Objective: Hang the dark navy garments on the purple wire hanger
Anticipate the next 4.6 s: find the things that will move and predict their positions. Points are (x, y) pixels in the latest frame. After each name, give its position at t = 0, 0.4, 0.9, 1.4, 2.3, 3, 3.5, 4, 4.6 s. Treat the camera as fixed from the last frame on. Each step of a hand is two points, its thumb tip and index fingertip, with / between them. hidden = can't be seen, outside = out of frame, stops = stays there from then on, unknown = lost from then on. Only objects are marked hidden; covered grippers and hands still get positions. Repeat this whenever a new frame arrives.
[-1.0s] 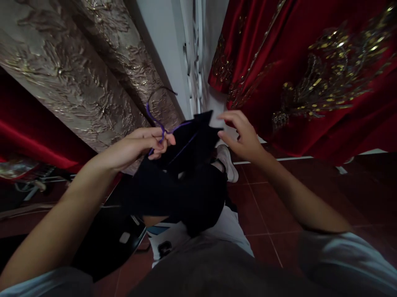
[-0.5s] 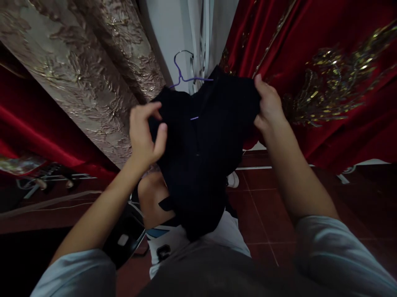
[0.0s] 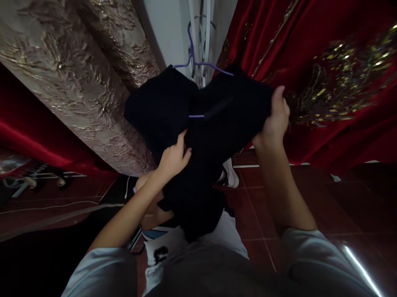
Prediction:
dark navy garment: (198, 140) (205, 144) (205, 146) (204, 142) (200, 142) (200, 144) (202, 149) (202, 165) (197, 174)
left hand: (190, 151)/(189, 132) (203, 167)/(200, 167) (205, 178)/(195, 162) (204, 176)/(198, 168) (199, 174)/(197, 170) (205, 168)/(201, 155) (210, 103)/(206, 105) (161, 130)/(162, 135) (193, 148)/(194, 152)
right hand: (281, 83)/(264, 92) (279, 139)/(282, 135) (207, 176)/(208, 166) (207, 173)/(208, 172) (204, 173)/(204, 174) (209, 97)/(206, 109) (207, 108)/(211, 117) (187, 147)/(191, 151) (195, 127)/(193, 129)

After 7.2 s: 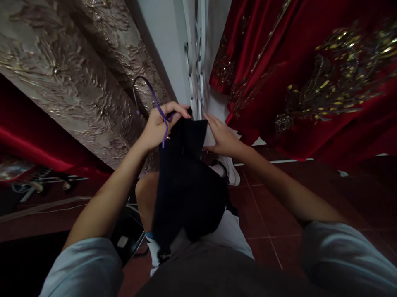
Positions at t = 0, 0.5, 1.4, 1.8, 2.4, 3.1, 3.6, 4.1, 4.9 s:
dark navy garment: (188, 181) (191, 154) (196, 147) (199, 147) (202, 141) (202, 141) (205, 150) (198, 161) (203, 181)
purple wire hanger: (166, 130) (220, 88) (202, 69) (205, 81) stops
left hand: (188, 115)/(185, 118) (158, 126)/(170, 135) (171, 142)/(165, 137) (173, 161)/(176, 159) (208, 176)/(208, 167) (211, 173)/(212, 173) (210, 110)/(210, 106) (157, 127)/(155, 128) (196, 133)/(203, 142)
right hand: (202, 147)/(200, 117) (230, 128)/(242, 105) (233, 114)/(245, 73) (216, 133)/(225, 119) (209, 165)/(215, 179) (224, 110)/(213, 125) (214, 101)/(210, 121) (191, 137)/(194, 147) (191, 143)/(192, 150)

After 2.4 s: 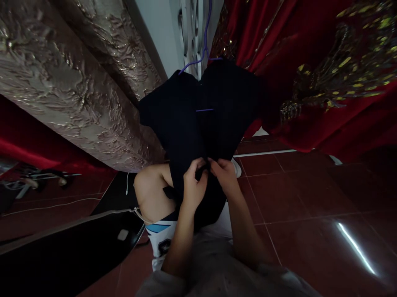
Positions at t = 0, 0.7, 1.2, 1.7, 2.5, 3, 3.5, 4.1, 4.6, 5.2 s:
dark navy garment: (198, 132) (199, 133) (202, 142) (195, 154) (201, 176) (192, 164) (192, 156) (209, 137) (204, 137) (214, 130)
purple wire hanger: (204, 59) (204, 59) (204, 59) (204, 59) (204, 59) (204, 59) (204, 59) (204, 59) (204, 59) (217, 10)
left hand: (206, 169)/(206, 160) (209, 166)/(210, 166) (207, 94)/(207, 91) (149, 117)/(146, 118) (192, 123)/(199, 134) (157, 156)/(158, 158) (165, 94)/(170, 83) (156, 76)/(148, 82) (164, 83)/(162, 76) (164, 60)/(177, 57)
right hand: (207, 158)/(213, 173) (224, 93)/(211, 113) (213, 82)/(208, 108) (186, 128)/(191, 140) (187, 135)/(188, 143) (202, 108)/(201, 110) (213, 119)/(213, 127) unknown

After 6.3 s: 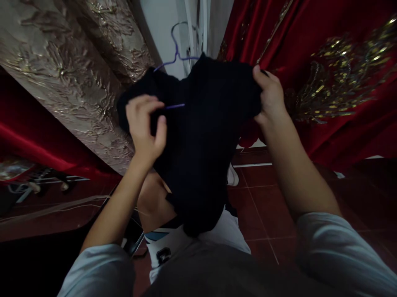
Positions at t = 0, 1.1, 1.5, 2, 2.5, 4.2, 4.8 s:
dark navy garment: (198, 136) (206, 140) (206, 142) (203, 143) (201, 142) (206, 162) (203, 181)
purple wire hanger: (178, 59) (196, 83) stops
left hand: (169, 122)/(168, 109) (201, 173)/(184, 159) (200, 174)/(192, 172) (202, 177)/(201, 173) (202, 177)/(201, 175) (166, 124)/(168, 128) (200, 126)/(198, 125)
right hand: (253, 64)/(245, 79) (203, 172)/(205, 170) (204, 173)/(208, 179) (205, 174)/(204, 180) (206, 163)/(204, 167) (186, 145)/(192, 150) (194, 155)/(200, 138)

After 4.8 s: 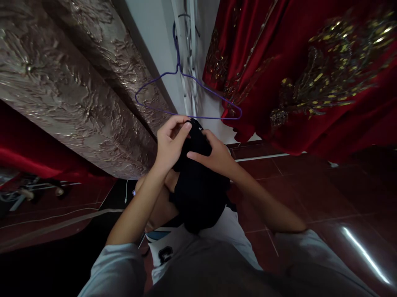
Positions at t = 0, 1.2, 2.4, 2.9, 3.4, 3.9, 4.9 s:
dark navy garment: (198, 181) (194, 166) (203, 152) (202, 147) (201, 142) (201, 135) (187, 150)
purple wire hanger: (180, 75) (180, 75) (180, 75) (180, 75) (180, 75) (162, 69) (213, 79)
left hand: (192, 124)/(191, 123) (146, 137)/(148, 139) (157, 102)/(152, 98) (152, 96)/(147, 90) (157, 101)/(157, 97) (150, 101)/(148, 102) (144, 128)/(162, 138)
right hand: (188, 154)/(193, 136) (219, 113)/(225, 122) (251, 113)/(252, 117) (255, 89)/(250, 95) (246, 96)/(236, 105) (262, 65)/(232, 71) (231, 124)/(243, 100)

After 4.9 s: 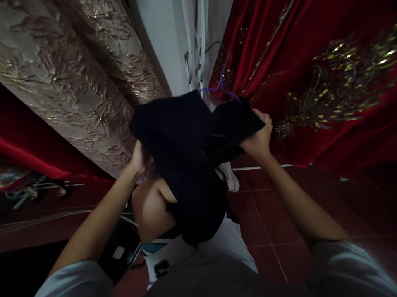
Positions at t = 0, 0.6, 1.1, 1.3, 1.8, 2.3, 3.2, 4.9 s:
dark navy garment: (192, 157) (199, 156) (202, 146) (206, 146) (204, 146) (203, 148) (204, 151) (207, 167)
purple wire hanger: (220, 91) (207, 88) stops
left hand: (152, 134)/(167, 144) (180, 162)/(169, 149) unknown
right hand: (236, 133)/(249, 110) (228, 139)/(235, 110) (209, 173)/(208, 182) (208, 174)/(213, 186) (207, 175)/(210, 179) (206, 177)/(208, 178) (225, 88)/(215, 103) (216, 142)/(217, 148)

